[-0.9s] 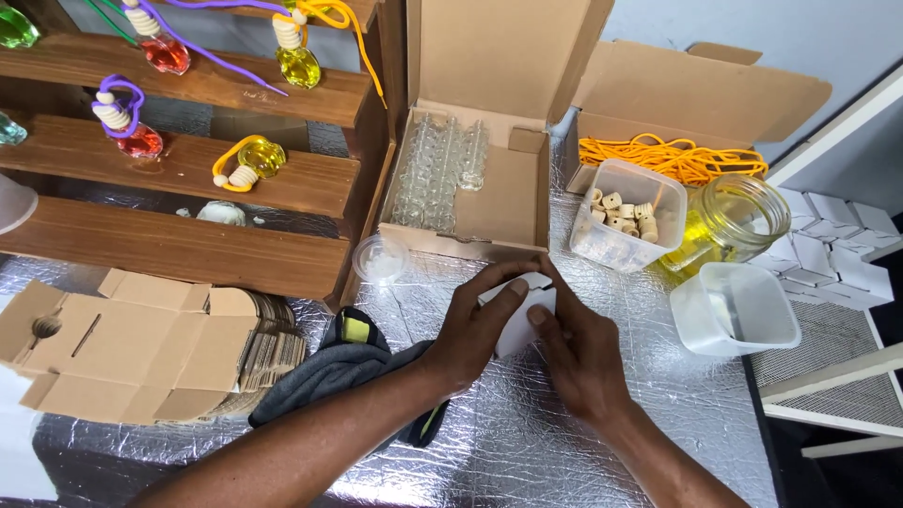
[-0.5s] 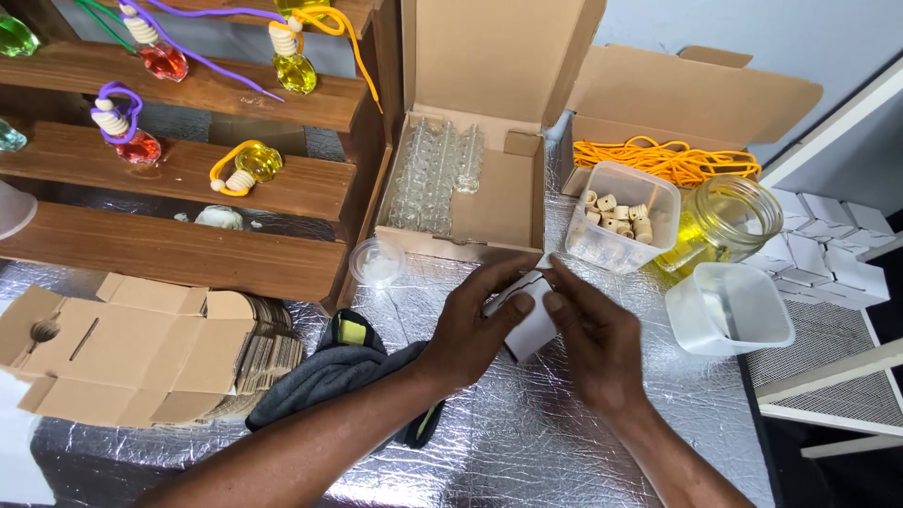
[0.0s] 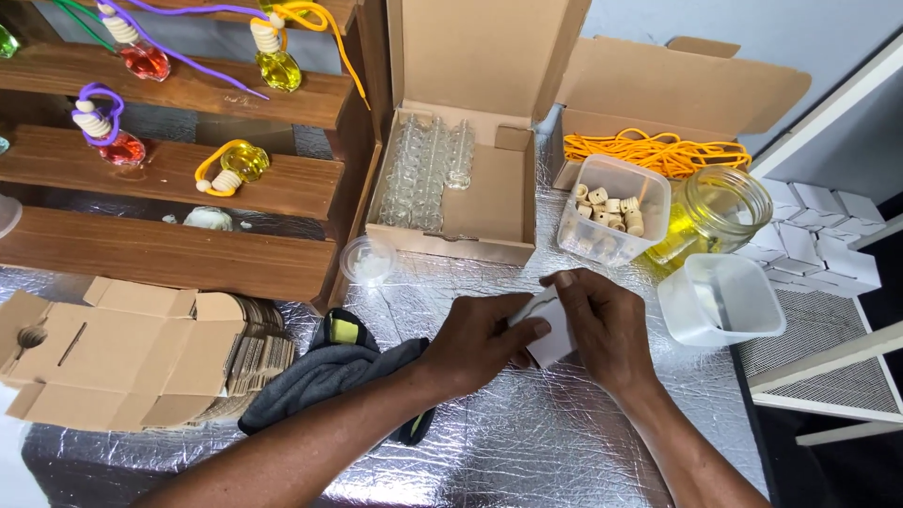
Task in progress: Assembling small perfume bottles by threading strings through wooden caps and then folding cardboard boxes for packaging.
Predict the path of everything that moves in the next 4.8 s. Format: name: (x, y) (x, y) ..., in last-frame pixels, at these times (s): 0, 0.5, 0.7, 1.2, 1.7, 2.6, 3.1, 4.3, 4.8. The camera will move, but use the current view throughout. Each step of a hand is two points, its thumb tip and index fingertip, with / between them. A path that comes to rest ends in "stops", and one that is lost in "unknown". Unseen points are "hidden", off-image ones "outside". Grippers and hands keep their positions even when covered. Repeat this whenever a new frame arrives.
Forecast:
small white cardboard box: (545, 326) (542, 294) (538, 311) (548, 332) (538, 311) (534, 316) (543, 343) (530, 301) (540, 311)
left hand: (544, 323)/(549, 318) (535, 303)/(531, 287) (530, 303)/(517, 275) (551, 341)/(549, 301) (552, 322)/(532, 296) (548, 323)/(531, 301) (562, 344)/(542, 308) (527, 279)/(530, 277) (537, 291)/(536, 286)
right hand: (566, 272)/(543, 284) (554, 282)/(556, 262) (549, 294)/(548, 260) (564, 273)/(540, 287) (574, 268)/(538, 273) (560, 279)/(551, 264) (565, 276)/(538, 303) outside/(530, 488) unknown

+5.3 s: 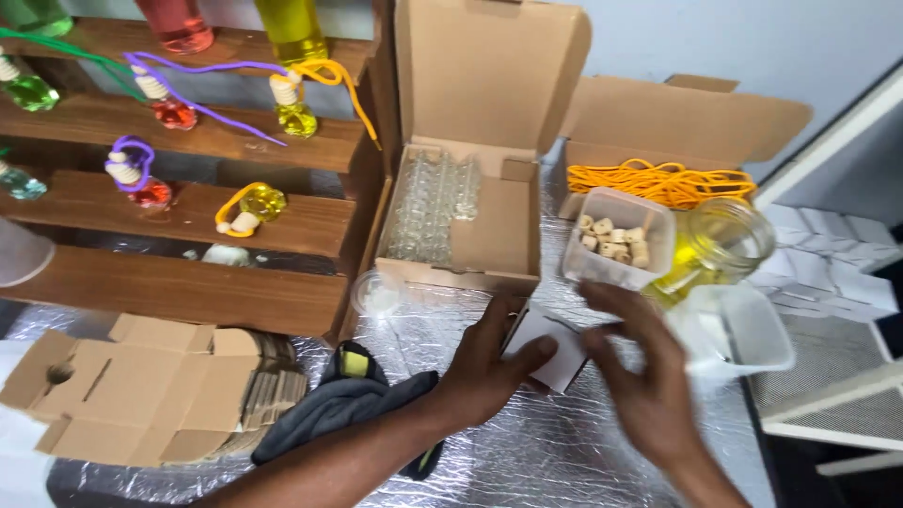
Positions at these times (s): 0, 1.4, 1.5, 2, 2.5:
small white cardboard box: (546, 349) (790, 446) (858, 472) outside outside
left hand: (553, 340)/(538, 317) (531, 353)/(553, 309) (531, 367)/(557, 306) outside/(602, 458) outside
right hand: (587, 331)/(582, 290) (828, 422)/(787, 392) outside/(874, 425) outside outside

